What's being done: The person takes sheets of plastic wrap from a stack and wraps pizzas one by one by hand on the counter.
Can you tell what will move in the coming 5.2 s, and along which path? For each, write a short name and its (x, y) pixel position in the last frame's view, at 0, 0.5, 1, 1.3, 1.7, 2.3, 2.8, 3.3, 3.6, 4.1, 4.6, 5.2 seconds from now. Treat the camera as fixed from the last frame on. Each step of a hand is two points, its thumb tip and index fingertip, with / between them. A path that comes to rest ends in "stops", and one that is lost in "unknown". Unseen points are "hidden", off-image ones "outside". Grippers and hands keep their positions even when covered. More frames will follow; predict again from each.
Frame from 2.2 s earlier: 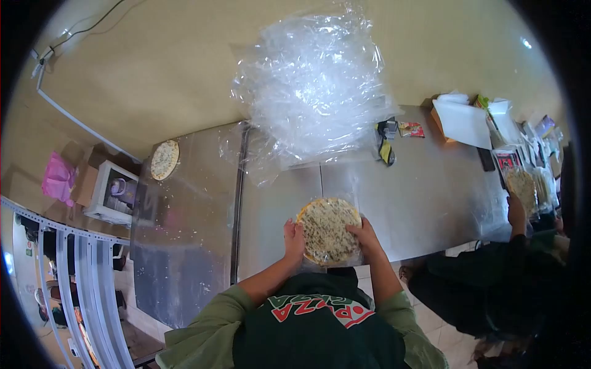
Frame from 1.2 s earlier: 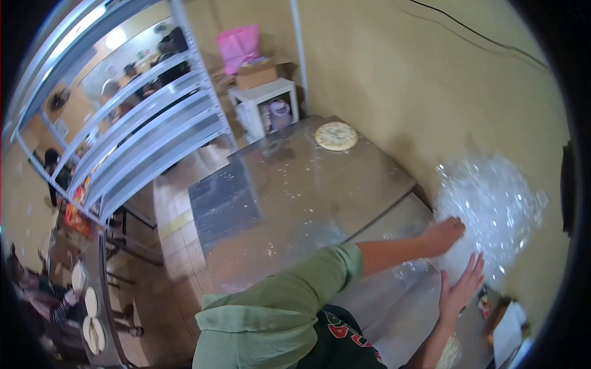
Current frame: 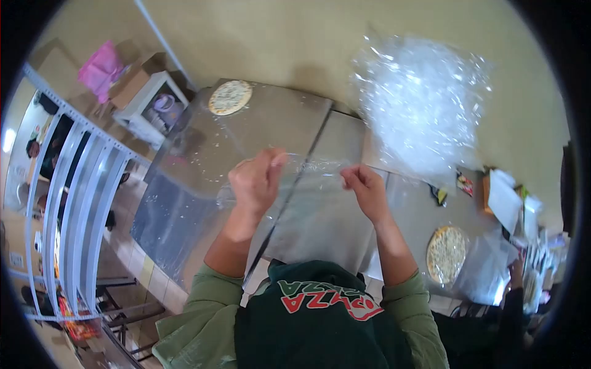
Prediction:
large cheese pizza: (230, 97) (230, 97) (230, 97) (230, 97) (230, 97) (230, 97) (230, 97) (230, 97) (230, 97) (230, 97) (232, 96) (255, 148)
clear plastic wrap sheet: (295, 180) (318, 214) (349, 222) (348, 224) (330, 230) (354, 247) (373, 243) (352, 244) stops
left hand: (283, 153)/(275, 154) (400, 205)/(394, 187) (368, 227)/(365, 226) (329, 202)/(333, 211) (284, 179)/(286, 199) (337, 215)/(343, 206) (367, 244)/(381, 204) (344, 236)/(343, 208) (331, 237)/(327, 206) (200, 123)/(214, 124) (208, 114)/(225, 103) (234, 144)/(249, 134)
right hand: (343, 181)/(345, 168) (385, 232)/(378, 226) (382, 237)/(379, 231) (389, 239)/(388, 237) (402, 232)/(401, 236) (423, 252)/(421, 252) (444, 264)/(446, 261) (393, 254)/(405, 237) (393, 255)/(403, 239) (388, 262)/(402, 244) (388, 262)/(401, 244) (399, 256)/(405, 246)

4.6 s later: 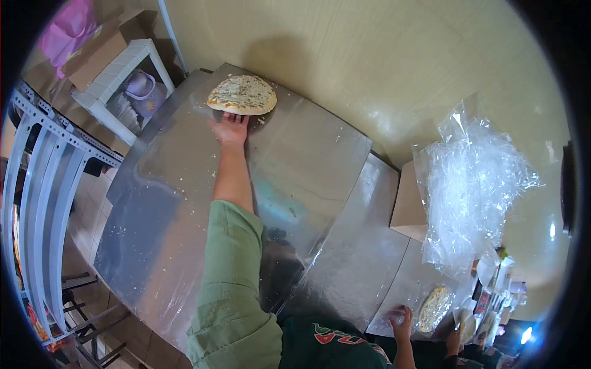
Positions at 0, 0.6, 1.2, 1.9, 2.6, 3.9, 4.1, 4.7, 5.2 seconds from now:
large cheese pizza: (242, 95) (276, 196) (379, 300) (379, 297) (366, 297) (379, 303) stops
clear plastic wrap sheet: (346, 291) (346, 291) (346, 291) (328, 273) (345, 284) (370, 291) (377, 293) (360, 289) (361, 291)
left hand: (204, 119)/(230, 105) (251, 193)/(274, 179) (386, 290)/(392, 293) (341, 252)/(344, 239) (365, 297)/(370, 288) (401, 315)/(425, 290) (420, 311)/(444, 292) (382, 299)/(393, 281) (371, 285)/(377, 266)
right hand: (391, 322)/(405, 307) (400, 315)/(407, 307) (408, 320)/(415, 312) (300, 315)/(305, 301) (388, 327)/(384, 328) (406, 322)/(411, 319) (411, 323)/(414, 320) (369, 326)/(377, 312) (378, 327)/(382, 318)

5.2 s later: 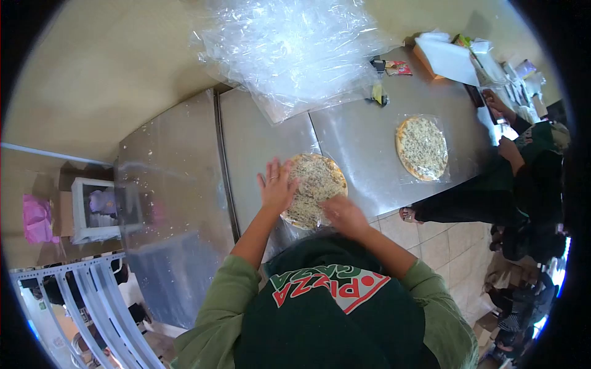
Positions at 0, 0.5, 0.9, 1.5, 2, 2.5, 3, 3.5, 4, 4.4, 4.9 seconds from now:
large cheese pizza: (312, 190) (324, 185) (421, 142) stops
clear plastic wrap sheet: (312, 190) (323, 185) (421, 142) stops
clear plastic wrap sheet: hidden hidden hidden hidden hidden hidden (381, 92) (386, 87) (369, 103) (358, 114) (345, 122)
black-handled scissors: hidden hidden hidden hidden hidden hidden (370, 104) (372, 135) (383, 144) (369, 166) (393, 128)
left hand: (296, 180)/(283, 162) (284, 181)/(290, 188) (402, 128)/(398, 128) (312, 194)/(308, 189) (243, 229)/(255, 225) (258, 222)/(249, 212) (327, 173)/(323, 167) (371, 160)/(359, 133) (361, 90)/(356, 90) (361, 123)/(348, 120) (348, 120)/(337, 118)
right hand: (328, 214)/(323, 202) (345, 172)/(347, 168) (445, 140)/(441, 137) (420, 141)/(423, 127) (367, 131)/(368, 119) (344, 71)/(346, 66) (396, 107)/(398, 104) (413, 112)/(415, 105) (390, 132)/(390, 124) (364, 166)/(367, 157) (386, 119)/(390, 112)

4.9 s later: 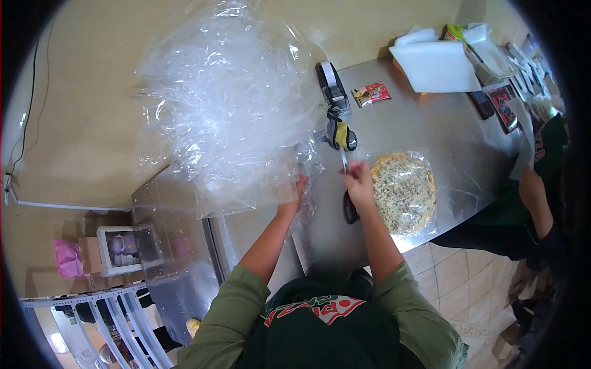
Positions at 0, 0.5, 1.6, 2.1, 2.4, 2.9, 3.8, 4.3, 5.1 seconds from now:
clear plastic wrap sheet: (305, 180) (305, 197) (280, 243) (237, 273) (183, 270) (229, 293) (252, 288) (235, 299) (216, 269)
crumpled clear plastic scrap: hidden hidden (319, 221) (309, 240) (226, 362) (239, 355) stops
left hand: (306, 179)/(297, 176) (305, 198)/(303, 200) (227, 264)/(239, 250) (207, 269)/(208, 264) (187, 246)/(185, 239) (216, 266)/(220, 264) (239, 270)/(239, 267) (229, 282)/(226, 278) (202, 258)/(210, 269)
right hand: (343, 176)/(349, 165) (308, 113)/(313, 107) (295, 221)/(296, 218) (289, 250)/(280, 239) outside (252, 268)/(256, 243) (277, 260)/(276, 258) (249, 276)/(242, 266) (262, 248)/(260, 254)

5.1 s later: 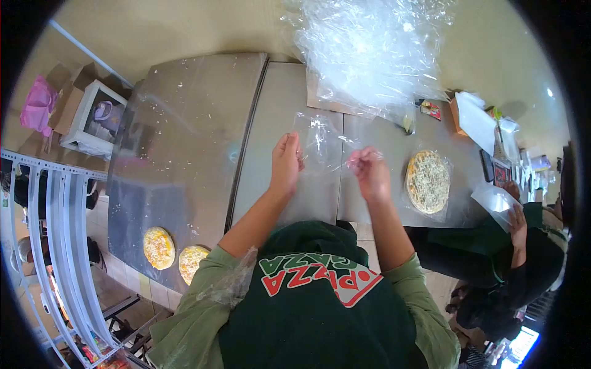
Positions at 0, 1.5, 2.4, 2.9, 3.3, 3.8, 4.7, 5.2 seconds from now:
clear plastic wrap sheet: (323, 148) (345, 186) (352, 181) stops
small yellow cheese pizza: (195, 265) (195, 265) (195, 265) (196, 264) (208, 198) (231, 131) stops
small yellow cheese pizza: (159, 248) (159, 248) (159, 248) (159, 248) (159, 248) (164, 245) (196, 204) (357, 170)
left hand: (293, 133)/(295, 150) (349, 204)/(344, 161) (160, 270)/(167, 279) (155, 275)/(179, 274) (139, 272)/(151, 266) (140, 277)/(161, 266) (160, 226)/(179, 200) (311, 156)/(349, 156)
right hand: (366, 153)/(364, 157) (373, 195)/(366, 166) (218, 248)/(217, 244) (196, 241)/(193, 248) (227, 172)/(207, 184) (261, 106)/(259, 109) (344, 201)/(346, 178) (377, 196)/(377, 180)

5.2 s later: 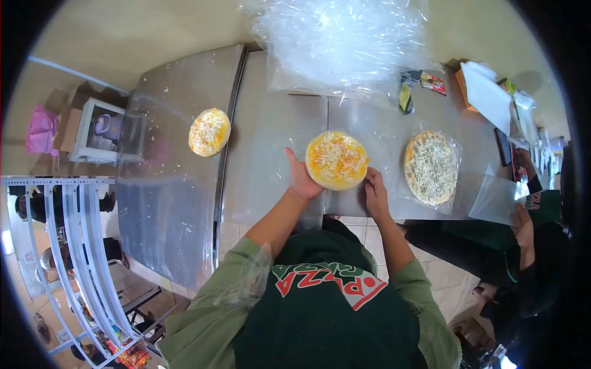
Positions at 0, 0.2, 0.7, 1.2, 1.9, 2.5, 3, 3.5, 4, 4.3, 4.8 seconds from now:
clear plastic wrap sheet: (337, 175) (337, 175) (337, 175) (303, 167) (331, 169) (361, 164) (375, 166) (368, 170) (347, 173) stops
small yellow cheese pizza: (337, 161) (344, 161) (333, 168) (333, 168) (333, 168) (333, 168) (333, 168) (333, 168) (346, 176) stops
left hand: (285, 149)/(330, 145) (296, 149)/(337, 146) (279, 146)/(276, 148) (270, 145)/(266, 144) (319, 177)/(318, 150) (370, 170)/(383, 149) (387, 159)/(387, 156) (379, 140)/(383, 127) (343, 198)/(347, 161) (334, 183)/(334, 149) (332, 163)/(329, 143)
right hand: (367, 187)/(366, 169) (373, 183)/(374, 167) (368, 182)/(374, 166) (278, 198)/(281, 192) (356, 187)/(361, 188) (387, 185)/(390, 182) (401, 187)/(402, 182) (377, 190)/(407, 168) (356, 194)/(358, 176) (336, 202)/(340, 183) (352, 193)/(357, 183)

